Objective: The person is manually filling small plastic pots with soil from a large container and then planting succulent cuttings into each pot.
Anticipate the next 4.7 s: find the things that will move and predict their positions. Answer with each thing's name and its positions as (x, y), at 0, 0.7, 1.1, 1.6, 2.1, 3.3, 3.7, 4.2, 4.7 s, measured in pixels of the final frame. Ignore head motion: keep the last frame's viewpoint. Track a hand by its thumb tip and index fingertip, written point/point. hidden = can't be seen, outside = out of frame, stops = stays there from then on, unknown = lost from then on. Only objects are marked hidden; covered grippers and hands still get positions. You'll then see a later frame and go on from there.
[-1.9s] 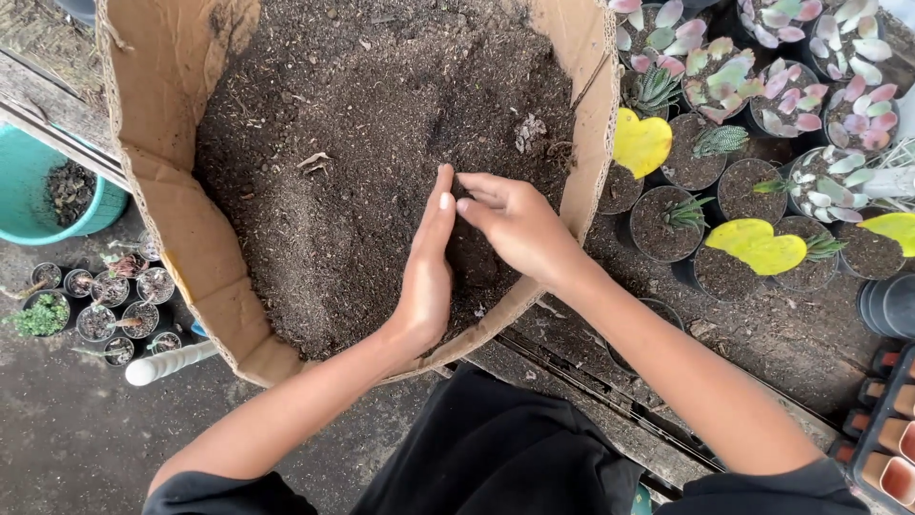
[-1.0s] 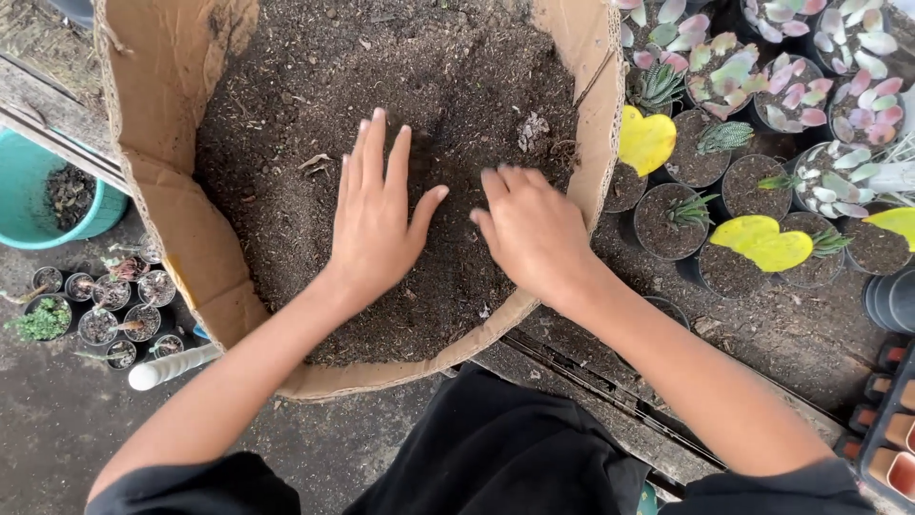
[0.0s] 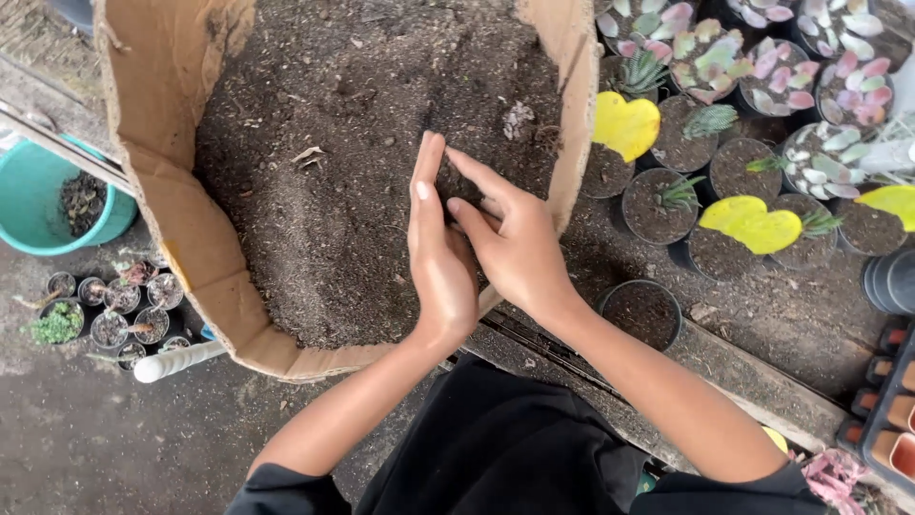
left hand: (420, 186)/(435, 132) (673, 307)/(692, 279) (672, 310)/(688, 276) (648, 344)/(673, 305) (636, 359)/(660, 314) (650, 359)/(683, 305) (615, 345)/(645, 334) (628, 328)/(647, 327) (627, 327)/(653, 318)
right hand: (453, 207)/(443, 148) (678, 324)/(684, 292) (674, 341)/(679, 304) (641, 347)/(658, 310) (632, 355)/(655, 315) (639, 349)/(666, 309) (629, 364)/(640, 333) (654, 349)/(649, 328) (650, 342)/(649, 320)

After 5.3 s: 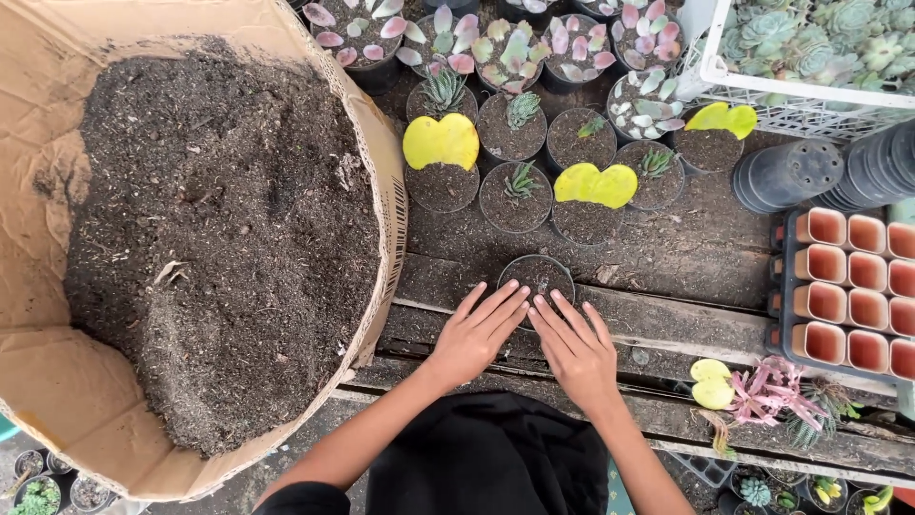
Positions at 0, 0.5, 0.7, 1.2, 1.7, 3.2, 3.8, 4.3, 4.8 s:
left hand: (510, 321)/(527, 304) (439, 349)/(451, 330) (304, 275)/(312, 241) (200, 254)/(247, 242) (212, 253)/(250, 229) (526, 281)/(543, 249) (495, 242)/(529, 214) (556, 332)/(567, 279) (541, 333)/(549, 275)
right hand: (542, 327)/(528, 310) (503, 322)/(485, 302) (329, 305)/(297, 289) (283, 269)/(280, 241) (272, 273)/(270, 245) (560, 296)/(550, 260) (555, 327)/(550, 267) (537, 332)/(540, 288) (545, 319)/(547, 272)

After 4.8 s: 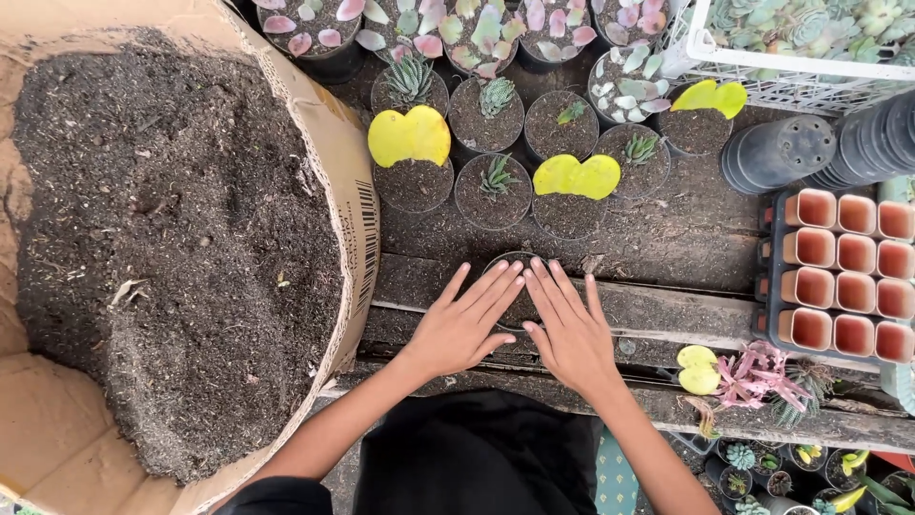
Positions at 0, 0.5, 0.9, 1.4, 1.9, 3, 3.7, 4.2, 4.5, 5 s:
left hand: (518, 338)/(525, 279) (508, 346)/(522, 303) (513, 330)/(519, 276) (521, 326)/(527, 264) (516, 351)/(525, 298) (502, 340)/(514, 299) (697, 343)/(722, 292) (705, 352)/(730, 300) (570, 342)/(582, 285) (504, 330)/(516, 288)
right hand: (522, 322)/(523, 274) (532, 314)/(522, 271) (523, 314)/(515, 270) (524, 315)/(519, 272) (511, 341)/(512, 296) (512, 340)/(506, 302) (861, 360)/(791, 281) (737, 317)/(684, 271) (571, 332)/(593, 274) (530, 333)/(526, 286)

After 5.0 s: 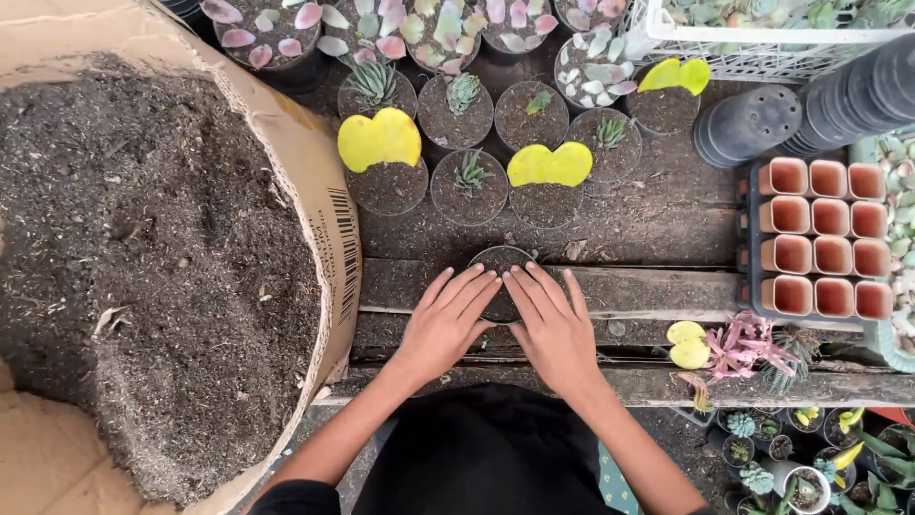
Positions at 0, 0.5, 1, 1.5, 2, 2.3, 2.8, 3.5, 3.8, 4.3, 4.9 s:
left hand: (490, 323)/(497, 280) (495, 322)/(495, 275) (496, 323)/(501, 274) (484, 319)/(495, 280) (476, 313)/(494, 280) (475, 314)/(492, 281) stops
right hand: (516, 323)/(507, 277) (516, 326)/(507, 278) (516, 326)/(507, 278) (520, 320)/(506, 278) (529, 316)/(508, 280) stops

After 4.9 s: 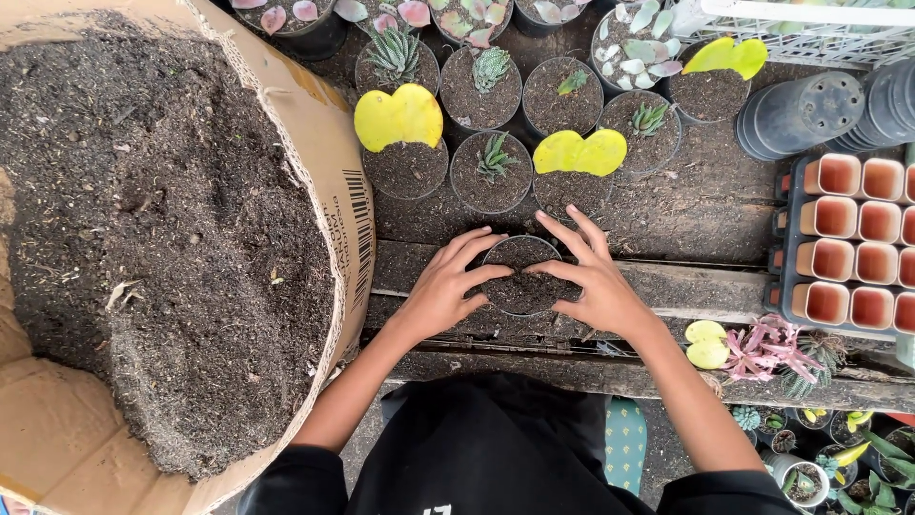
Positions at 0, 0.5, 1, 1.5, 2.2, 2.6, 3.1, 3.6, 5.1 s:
yellow heart-shaped leaf cutting: (708, 345) (708, 345) (708, 345) (721, 337) (722, 349) (607, 301) (527, 254) stops
left hand: (485, 297)/(510, 274) (485, 300)/(511, 273) (507, 303)/(513, 288) (717, 362)/(752, 335) (727, 342)/(735, 343) (600, 302)/(608, 305) (507, 257)/(507, 259) (516, 254)/(519, 256) (514, 257)/(519, 260)
right hand: (554, 307)/(532, 274) (557, 306)/(530, 270) (619, 306)/(614, 285) (700, 351)/(748, 324) (723, 351)/(727, 347) (634, 311)/(628, 308) (555, 258)/(546, 257) (553, 261)/(544, 256) (537, 337)/(525, 288)

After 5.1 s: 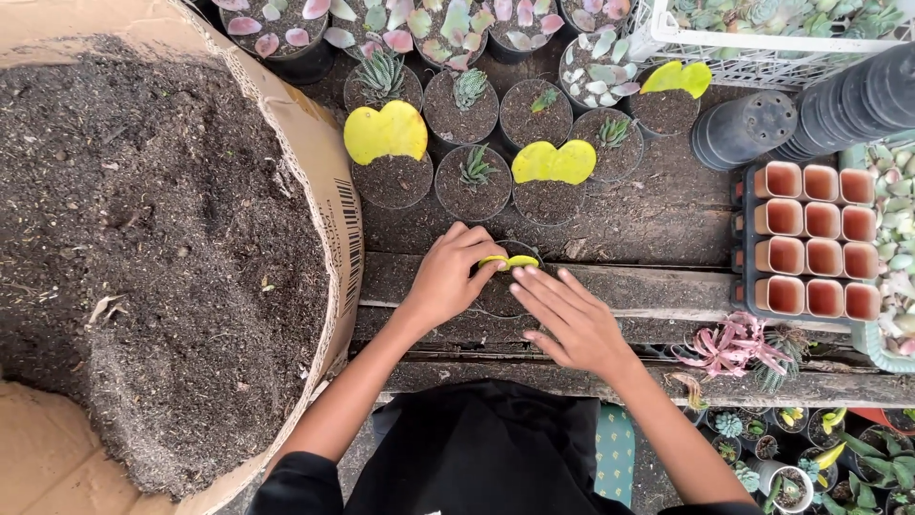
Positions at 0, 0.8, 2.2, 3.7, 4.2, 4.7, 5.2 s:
right hand: (522, 337)/(510, 289) (482, 346)/(470, 300) (509, 337)/(492, 291) (520, 334)/(497, 297) (523, 334)/(506, 295) (546, 333)/(526, 296) (527, 354)/(508, 308)

